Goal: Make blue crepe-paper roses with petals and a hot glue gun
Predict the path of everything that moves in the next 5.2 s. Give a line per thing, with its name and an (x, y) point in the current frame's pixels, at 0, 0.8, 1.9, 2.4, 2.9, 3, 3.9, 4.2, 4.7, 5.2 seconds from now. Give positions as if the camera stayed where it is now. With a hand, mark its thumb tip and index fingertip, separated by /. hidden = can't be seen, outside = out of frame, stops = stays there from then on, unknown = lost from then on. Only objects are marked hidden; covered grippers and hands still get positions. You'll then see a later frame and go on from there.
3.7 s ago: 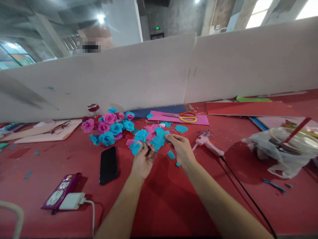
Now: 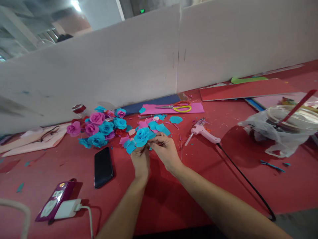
pink hot glue gun: (201, 130) (201, 130) (201, 130) (201, 130) (201, 130) (201, 130) (201, 130) (201, 130) (199, 128) (188, 137)
right hand: (151, 143)/(146, 144) (148, 143)/(147, 143) (147, 142)/(144, 142) (149, 142)/(147, 137) (150, 141)/(155, 135) (150, 142)/(152, 140) (148, 142)/(146, 139) (166, 134)/(164, 139) (204, 137)/(204, 130) (184, 146)/(182, 145)

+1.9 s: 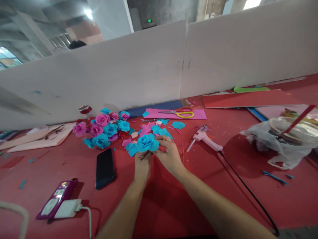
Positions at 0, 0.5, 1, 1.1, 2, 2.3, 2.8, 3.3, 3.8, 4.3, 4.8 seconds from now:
pink hot glue gun: (203, 136) (203, 136) (203, 136) (203, 136) (203, 136) (203, 136) (201, 135) (191, 143) (177, 147) (177, 148) (180, 150)
blue crepe-paper rose: (147, 143) (145, 140) (150, 144) (150, 145) (142, 141) (146, 137) (147, 138) (150, 137) (153, 137) stops
left hand: (156, 148)/(155, 146) (155, 149)/(153, 150) (159, 152)/(159, 159) (160, 152)/(160, 160) (152, 150)/(150, 157) (150, 145)/(150, 150) (149, 145)/(147, 149) (152, 146)/(152, 150) (158, 147)/(158, 152) stops
right hand: (151, 146)/(147, 145) (152, 146)/(151, 141) (154, 144)/(159, 139) (154, 146)/(156, 144) (152, 146)/(150, 143) (169, 139)/(167, 144) (206, 144)/(206, 137) (186, 152)/(185, 151) (170, 154)/(171, 154) (171, 155)/(171, 154) (174, 157)/(172, 154)

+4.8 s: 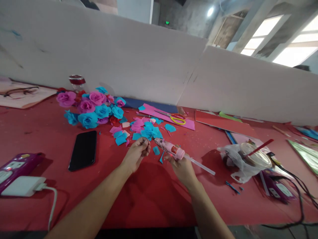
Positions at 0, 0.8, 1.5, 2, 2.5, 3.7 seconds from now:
pink hot glue gun: (172, 149) (190, 145) stops
right hand: (165, 155)/(163, 151) (159, 157)/(146, 142) (161, 150)/(157, 143) (159, 148)/(155, 140) (158, 142)/(154, 142) (166, 145)/(165, 148)

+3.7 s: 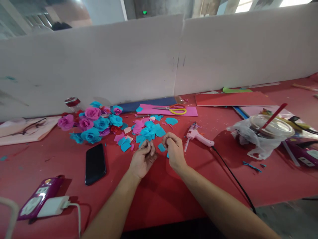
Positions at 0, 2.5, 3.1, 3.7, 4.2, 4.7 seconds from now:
blue crepe-paper rose: (147, 134) (102, 128) (112, 135) (117, 138) (121, 141) (142, 140)
blue crepe-paper petal: hidden hidden hidden (137, 137) (142, 139) (152, 154)
left hand: (152, 144)/(150, 146) (115, 135)/(112, 138) (124, 136)/(124, 141) (136, 139)/(133, 135) (142, 139)/(141, 137) (153, 148)/(150, 149)
right hand: (166, 141)/(166, 144) (165, 114)/(162, 114) (142, 138)/(141, 133) (141, 133)/(138, 135) (145, 144)/(145, 146) (198, 142)/(196, 134)

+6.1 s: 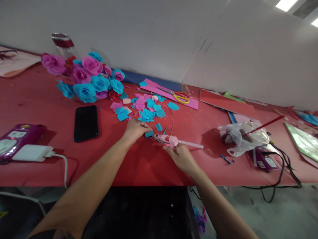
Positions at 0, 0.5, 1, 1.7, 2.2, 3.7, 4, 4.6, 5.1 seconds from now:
pink hot glue gun: (168, 140) (171, 140) (193, 126) stops
blue crepe-paper rose: (147, 116) (147, 115) (141, 112) (140, 103) (148, 116) (138, 107) (141, 109) (153, 109) (151, 111)
blue crepe-paper petal: (149, 133) (149, 134) (150, 129) (154, 114) (170, 104) (164, 105) (162, 108) (162, 109) hidden
left hand: (152, 130)/(149, 130) (152, 129)/(149, 130) (151, 123)/(148, 124) (148, 114)/(145, 115) (151, 117)/(152, 121) (151, 111)/(149, 114) (154, 113)/(153, 111) unknown
right hand: (164, 145)/(160, 139) (168, 144)/(162, 136) (193, 130)/(194, 122) (161, 111)/(157, 111) (177, 102)/(177, 104) (169, 105)/(167, 109) (168, 105)/(166, 110) stops

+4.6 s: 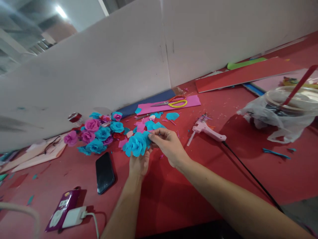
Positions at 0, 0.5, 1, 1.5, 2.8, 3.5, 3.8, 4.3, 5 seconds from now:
blue crepe-paper rose: (136, 145) (140, 144) (142, 146) (135, 139) (133, 148) (133, 139) (142, 135) (143, 137) (136, 145)
right hand: (149, 134)/(151, 138) (148, 134)/(149, 140) (149, 134)/(144, 137) (146, 142)/(144, 141) (141, 154)/(141, 156) (144, 146)/(143, 141) (144, 145)/(151, 135) (147, 140)/(152, 131) (145, 142)/(148, 148)

